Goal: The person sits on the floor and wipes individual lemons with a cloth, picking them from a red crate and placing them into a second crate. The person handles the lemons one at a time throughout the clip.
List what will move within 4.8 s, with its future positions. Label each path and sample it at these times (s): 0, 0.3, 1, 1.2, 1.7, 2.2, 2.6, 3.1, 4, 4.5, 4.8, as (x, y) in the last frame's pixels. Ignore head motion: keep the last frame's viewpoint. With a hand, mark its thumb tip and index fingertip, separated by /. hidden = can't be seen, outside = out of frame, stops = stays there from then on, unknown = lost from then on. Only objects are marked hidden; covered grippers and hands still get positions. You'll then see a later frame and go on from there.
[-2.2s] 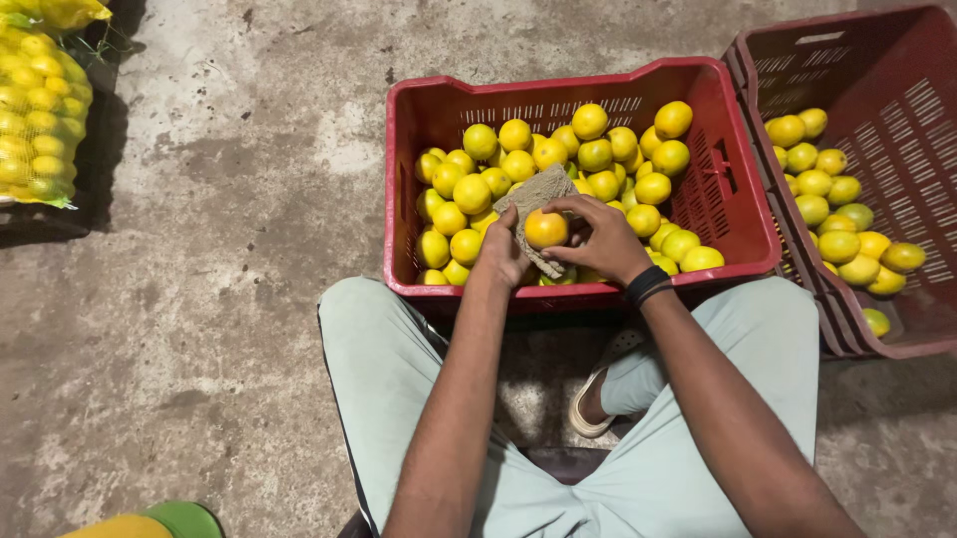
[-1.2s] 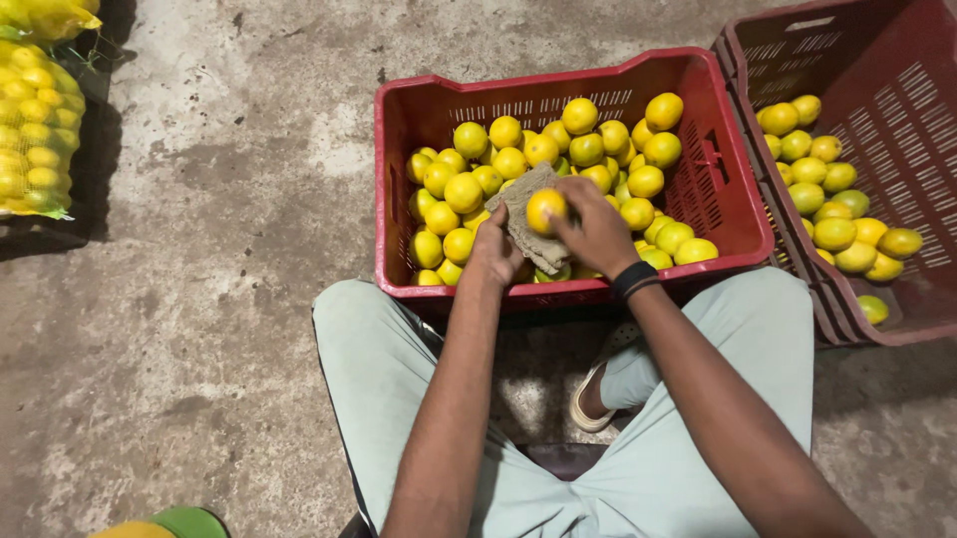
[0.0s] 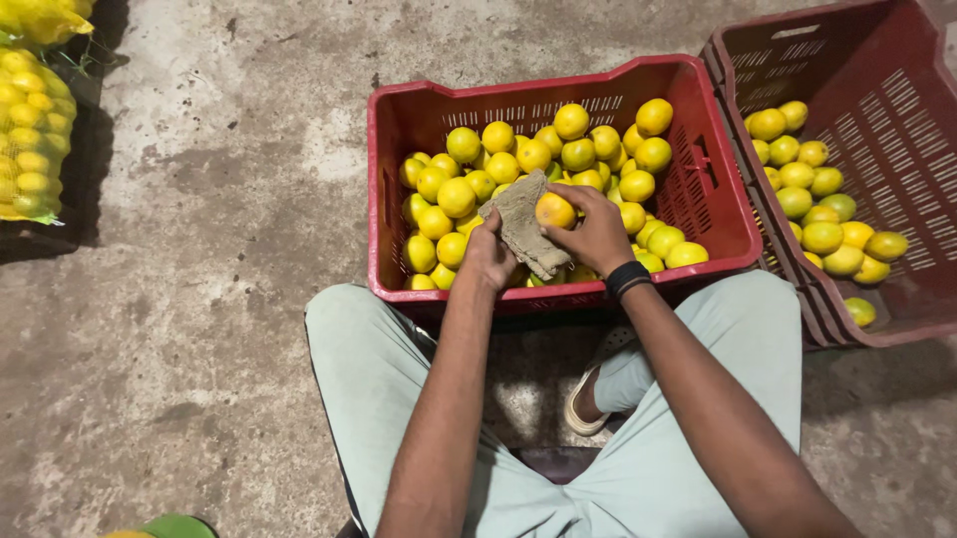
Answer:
grey-beige cloth: (525, 224) (521, 208) (521, 223) (526, 203) (529, 204) (527, 205) (521, 221) (523, 223) (522, 201) (523, 202) (524, 224)
orange-tinged lemon: (555, 212) (533, 222) (543, 218) (531, 233) (534, 234) (535, 231) (550, 223) (546, 210) (532, 225) (533, 228) (554, 214)
right hand: (541, 228)/(548, 180) (540, 228)/(538, 190) (532, 238)/(542, 190) (531, 248)/(528, 210) (531, 250)/(528, 212) (531, 255)/(529, 215) (532, 239)/(544, 198) (541, 233)/(555, 188) (533, 243)/(533, 202) (533, 249)/(533, 203) (540, 235)/(551, 186)

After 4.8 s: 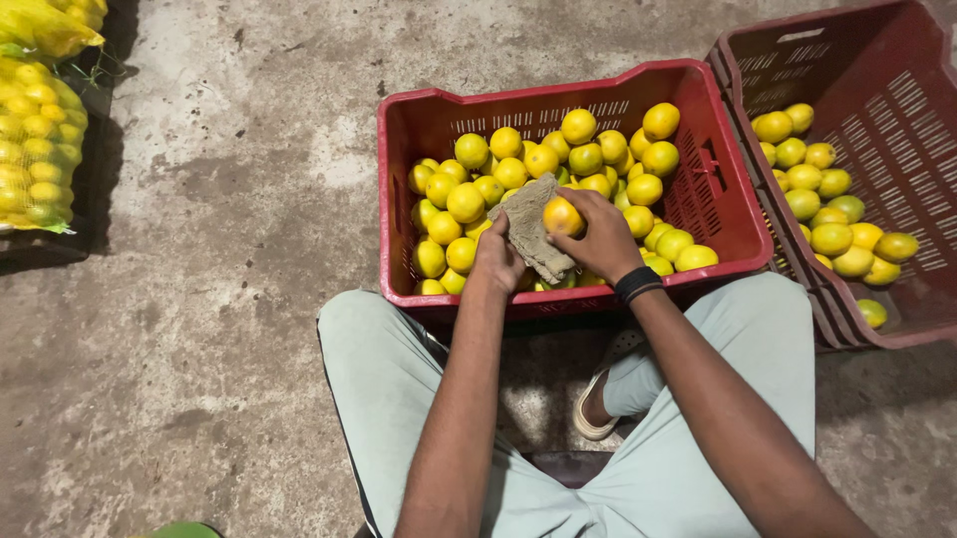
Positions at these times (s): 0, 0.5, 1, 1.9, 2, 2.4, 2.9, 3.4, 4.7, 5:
grey-beige cloth: (531, 227) (526, 222) (531, 232) (532, 211) (537, 230) (536, 207) (537, 206) (529, 237) (532, 246) (526, 227)
orange-tinged lemon: (562, 217) (552, 221) (554, 220) (545, 230) (563, 211) (540, 240) (536, 241) (545, 224) (538, 222) (548, 225)
right hand: (549, 238)/(560, 188) (546, 248)/(555, 197) (550, 228)/(563, 194) (555, 232)/(552, 206) (564, 219)/(569, 189) (546, 248)/(536, 219) (542, 259)/(530, 220) (544, 249)/(545, 200) (549, 221)/(551, 185) (543, 249)/(542, 202)

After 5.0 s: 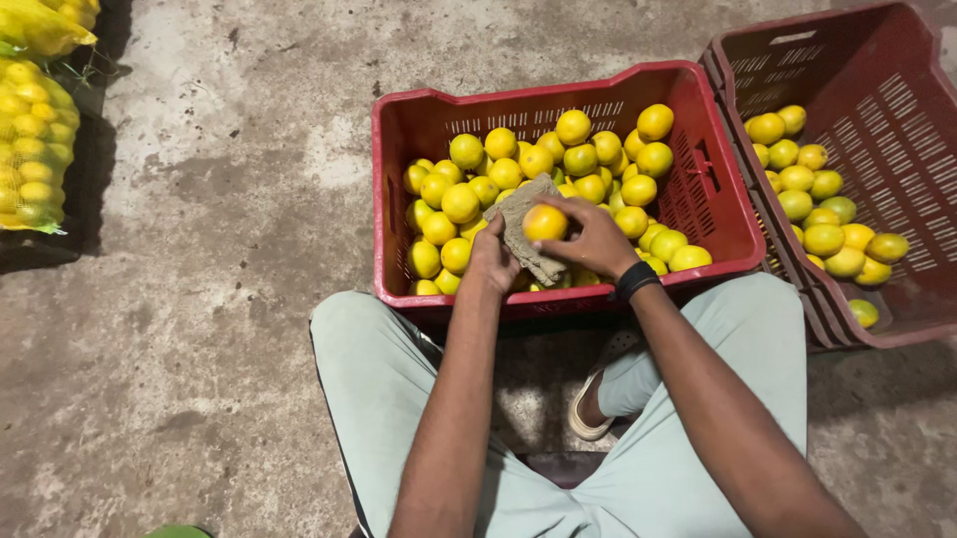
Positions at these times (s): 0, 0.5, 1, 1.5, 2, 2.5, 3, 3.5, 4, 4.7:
grey-beige cloth: (522, 227) (524, 228) (520, 208) (521, 208) (528, 207) (530, 208) (529, 204) (526, 206) (525, 205) (542, 226)
orange-tinged lemon: (544, 224) (550, 220) (536, 235) (537, 235) (531, 241) (537, 239) (536, 236) (542, 235) (539, 233) (700, 112)
right hand: (539, 248)/(539, 201) (538, 242)/(545, 193) (539, 253)/(541, 204) (535, 252)/(539, 208) (530, 266)/(524, 218) (530, 257)/(525, 219) (532, 260)/(526, 214) (526, 262)/(531, 213) (526, 259)/(529, 214) (706, 143)/(677, 124)

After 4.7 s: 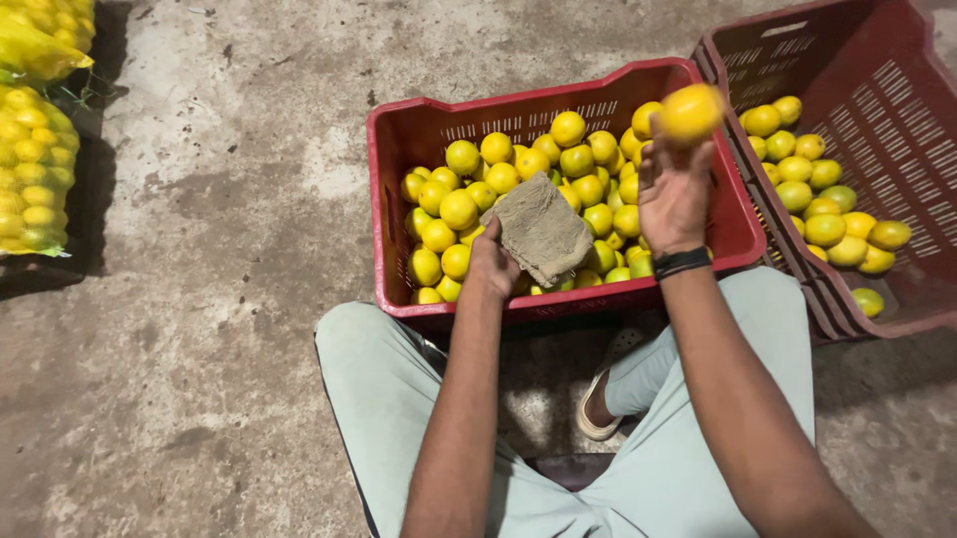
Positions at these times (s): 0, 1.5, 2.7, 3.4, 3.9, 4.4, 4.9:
grey-beige cloth: (540, 230) (514, 223) (516, 233) (519, 213) (521, 214) (531, 248) (541, 252)
orange-tinged lemon: (689, 114) (814, 161) stops
yellow lemon: (567, 129) (528, 249) (531, 233) (525, 242) (522, 250) (539, 235) (539, 234)
left hand: (496, 215)/(520, 209) (486, 220)/(512, 213) (490, 217)/(515, 212) (503, 217)/(522, 217) (510, 214)/(527, 220) (520, 223)/(528, 217) (519, 223)/(529, 217)
right hand: (698, 144)/(669, 126) (525, 266)/(526, 230) (528, 248)/(538, 211) (524, 261)/(531, 218) (522, 263)/(523, 223) (636, 190)/(625, 178) (771, 186)/(795, 142)

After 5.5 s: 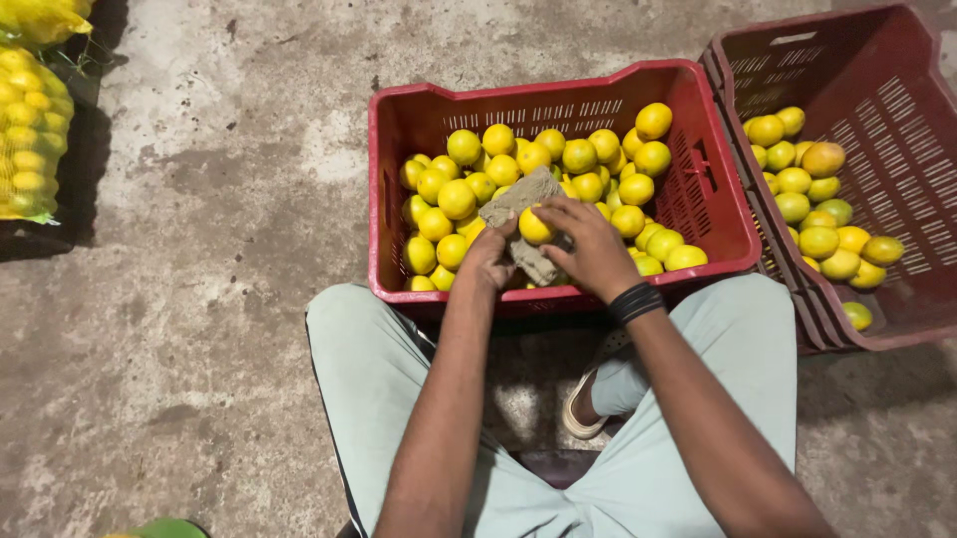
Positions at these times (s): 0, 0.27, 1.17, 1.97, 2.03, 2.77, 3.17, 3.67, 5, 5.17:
yellow lemon: (537, 224) (541, 232) (550, 228) (548, 224) (561, 220) (541, 231) (533, 235) (544, 227) stops
right hand: (540, 247)/(536, 202) (542, 236)/(551, 223) (536, 245)/(550, 208) (540, 237)/(558, 209) (543, 233)/(566, 205) (532, 250)/(540, 210) (532, 248)/(537, 220) (534, 245)/(547, 206) (534, 246)/(544, 206) (533, 247)/(539, 205)

